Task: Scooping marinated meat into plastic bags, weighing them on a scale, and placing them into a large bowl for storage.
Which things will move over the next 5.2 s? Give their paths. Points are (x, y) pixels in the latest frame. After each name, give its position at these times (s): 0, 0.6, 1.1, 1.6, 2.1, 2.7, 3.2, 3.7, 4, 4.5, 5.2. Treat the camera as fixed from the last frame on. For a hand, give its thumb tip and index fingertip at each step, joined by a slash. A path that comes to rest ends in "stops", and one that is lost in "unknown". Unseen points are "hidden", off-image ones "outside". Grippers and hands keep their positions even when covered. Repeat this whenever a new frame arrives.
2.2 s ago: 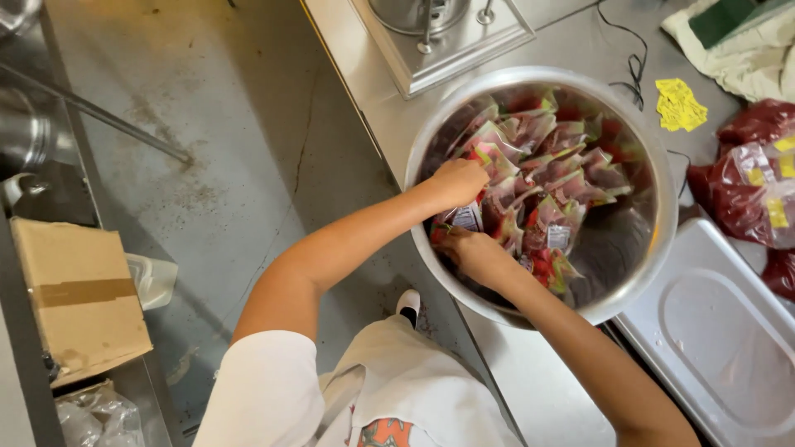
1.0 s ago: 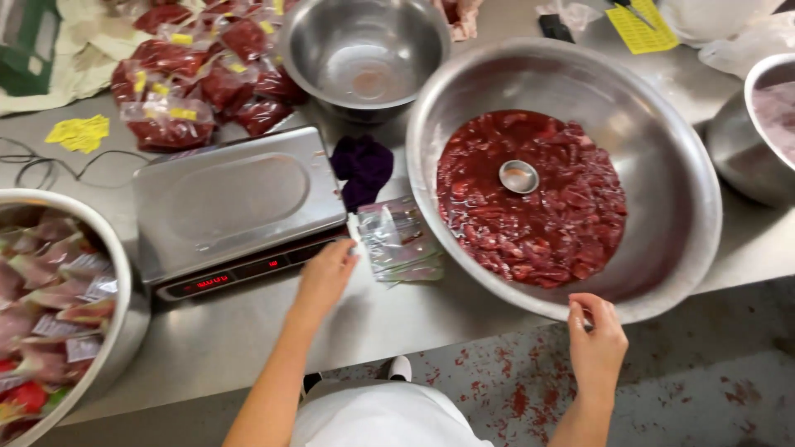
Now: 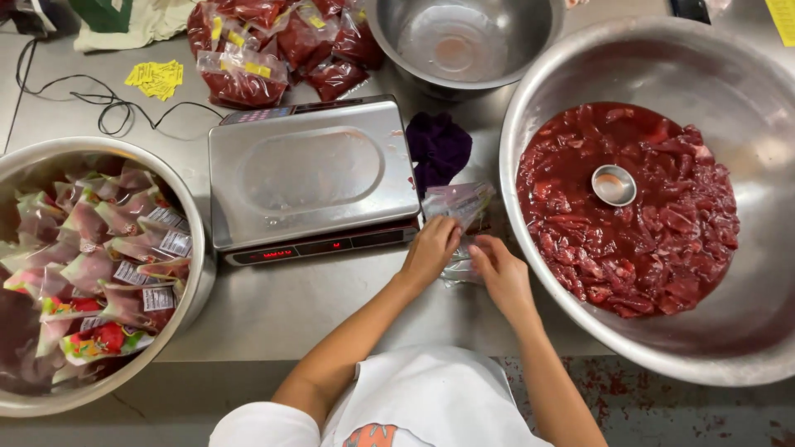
printed plastic pouch: (456, 211) (465, 174) (594, 144) (568, 125) (599, 114) (640, 152) (634, 147) (624, 163) (616, 170) (608, 178) (604, 171)
piece of marinated meat: hidden hidden hidden hidden hidden hidden hidden (656, 213) (680, 222) (660, 157) hidden
left hand: (461, 230)/(459, 231) (485, 214)/(479, 181) (621, 168)/(627, 154) (587, 131)/(593, 118) (637, 158)/(655, 139) (632, 149)/(647, 127) (625, 151)/(642, 129) (619, 157)/(626, 143) (617, 156)/(621, 149) (615, 159)/(615, 160) (608, 146)/(609, 146)
right hand: (473, 249)/(475, 242) (489, 213)/(494, 215) (620, 172)/(629, 160) (609, 166)/(604, 163) (617, 152)/(623, 164) (722, 190)/(715, 172) (605, 234)/(595, 221) (668, 223)/(650, 205) (685, 234)/(667, 217) (648, 160)/(661, 143) (674, 178)/(669, 173)

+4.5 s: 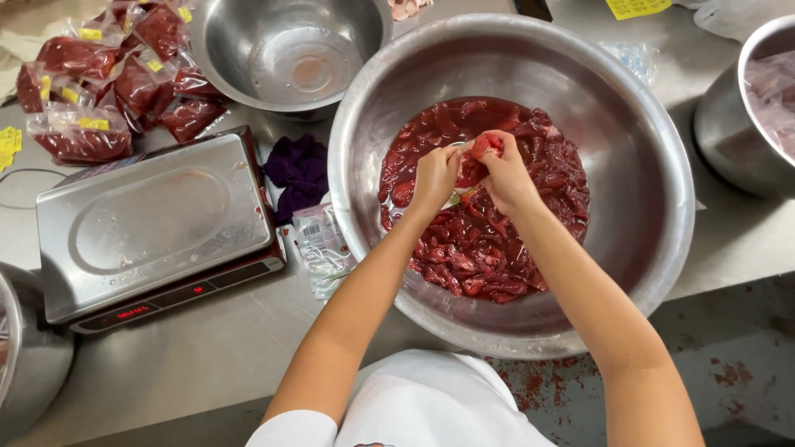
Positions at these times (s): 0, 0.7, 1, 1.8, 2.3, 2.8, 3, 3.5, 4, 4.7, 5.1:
printed plastic pouch: (465, 171) (454, 166) (447, 165) (451, 162) (437, 159) (436, 162) (438, 159) (440, 160) (444, 175) (432, 167) (173, 201)
left hand: (461, 154)/(465, 153) (445, 144)/(451, 142) (441, 143)/(443, 140) (443, 135)/(445, 133) (424, 131)/(427, 129) (422, 134)/(426, 130) (423, 132)/(426, 129) (427, 132)/(429, 131) (442, 145)/(444, 144) (416, 133)/(420, 135) (170, 167)/(196, 180)
right hand: (474, 152)/(485, 134) (531, 160)/(529, 156) (517, 183)/(513, 172) (508, 184)/(500, 177) (484, 213)/(476, 200) (415, 204)/(417, 195) (427, 202)/(427, 198) (502, 175)/(494, 168) (498, 175)/(490, 168) (487, 142)/(477, 131) (451, 167)/(443, 165)

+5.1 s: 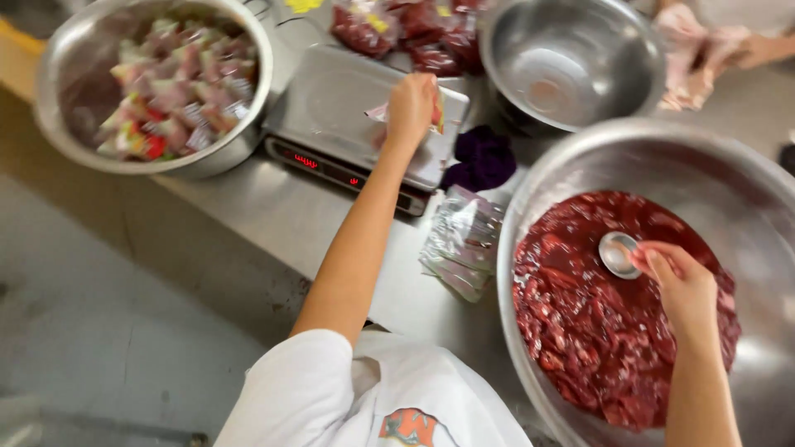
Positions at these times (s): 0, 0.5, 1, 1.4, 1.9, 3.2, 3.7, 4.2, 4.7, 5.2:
printed plastic pouch: (407, 114) (385, 112) (385, 113) (388, 113) (386, 114) (597, 230) (587, 220) stops
small metal cup: (621, 255) (621, 255) (621, 255) (621, 255) (621, 255) (599, 256) (598, 262) (593, 263) stops
left hand: (428, 90)/(435, 111) (418, 111)/(411, 85) (412, 111)/(410, 94) (416, 113)/(419, 102) (409, 97)/(408, 93) (616, 202)/(625, 204) (606, 192)/(604, 194) (605, 192)/(600, 194) stops
right hand: (648, 256)/(639, 249) (614, 239)/(608, 237) (596, 248)/(590, 253) (590, 250)/(595, 254) (598, 263)/(593, 264) (611, 258)/(623, 260) (615, 273)/(620, 269) (605, 276)/(610, 273) stops

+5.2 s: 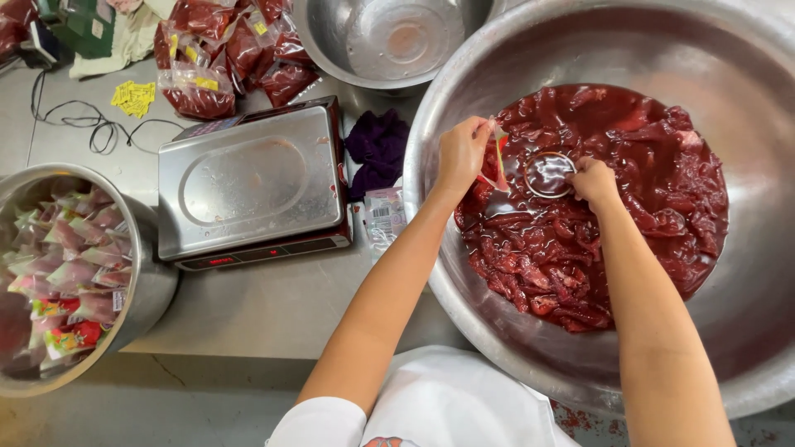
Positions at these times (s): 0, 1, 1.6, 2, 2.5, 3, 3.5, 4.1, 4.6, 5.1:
printed plastic pouch: (494, 158) (497, 155) (497, 162) (494, 165) (520, 169) (476, 162) (248, 159) (271, 179) (249, 180) (250, 181)
small metal cup: (550, 175) (565, 148) (543, 133) (522, 145) (545, 198) stops
left hand: (495, 125)/(495, 129) (504, 122)/(504, 126) (495, 136)/(501, 139) (492, 139)/(497, 140) (526, 139)/(528, 134) (444, 122)/(464, 120) (213, 137)/(222, 122) (248, 158)/(255, 156) (218, 159)/(232, 161) (212, 158)/(225, 152)
right hand: (569, 179)/(571, 175) (590, 149)/(591, 145) (569, 122)/(571, 115) (542, 154)/(544, 149) (545, 206)/(541, 194) (518, 173)/(516, 163) (273, 161)/(262, 154) (296, 179)/(288, 132) (262, 189)/(247, 131) (270, 176)/(267, 166)

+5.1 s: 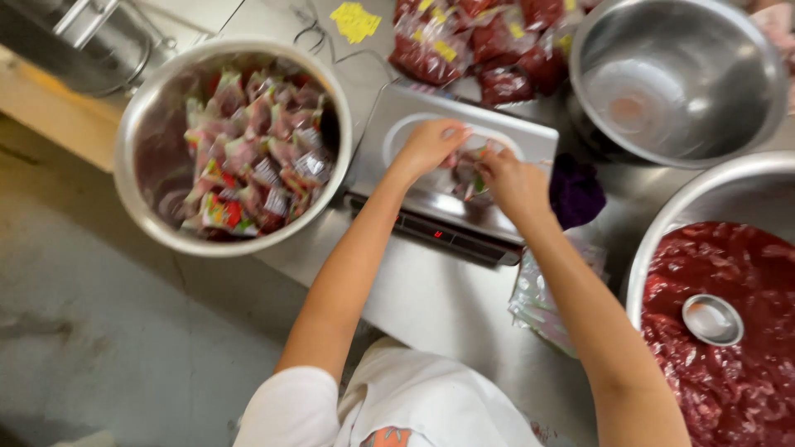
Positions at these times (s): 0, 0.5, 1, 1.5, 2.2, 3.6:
printed plastic pouch: (470, 169) (620, 95) (596, 80) (577, 68) (314, 117) hidden
large steel basin of marinated meat: (727, 317) (727, 317) (727, 317) (727, 317) hidden (770, 351)
left hand: (466, 135)/(467, 133) (380, 166)/(390, 160) (368, 204)/(378, 201) (247, 168)/(248, 150) (309, 140)/(311, 142) (452, 232)/(463, 219)
right hand: (483, 173)/(487, 163) (643, 76)/(648, 78) unknown

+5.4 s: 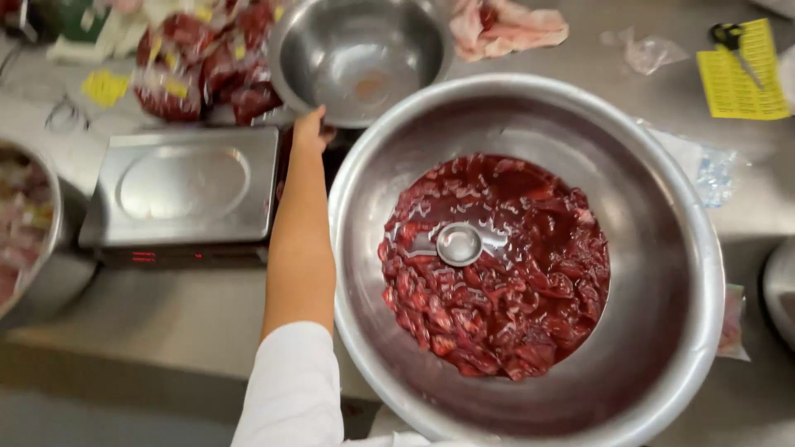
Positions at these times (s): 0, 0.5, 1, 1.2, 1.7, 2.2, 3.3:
empty steel bowl: (361, 56) (323, 35) (427, 20) (783, 191) outside outside outside
steel bowl of clear meat bags: (781, 292) (781, 292) (781, 292) (781, 292) outside outside outside
left hand: (320, 106)/(320, 109) (272, 55)/(259, 54) (287, 37)/(275, 9) (601, 87)/(590, 86) outside (781, 335)/(774, 340) (711, 399)/(697, 416)

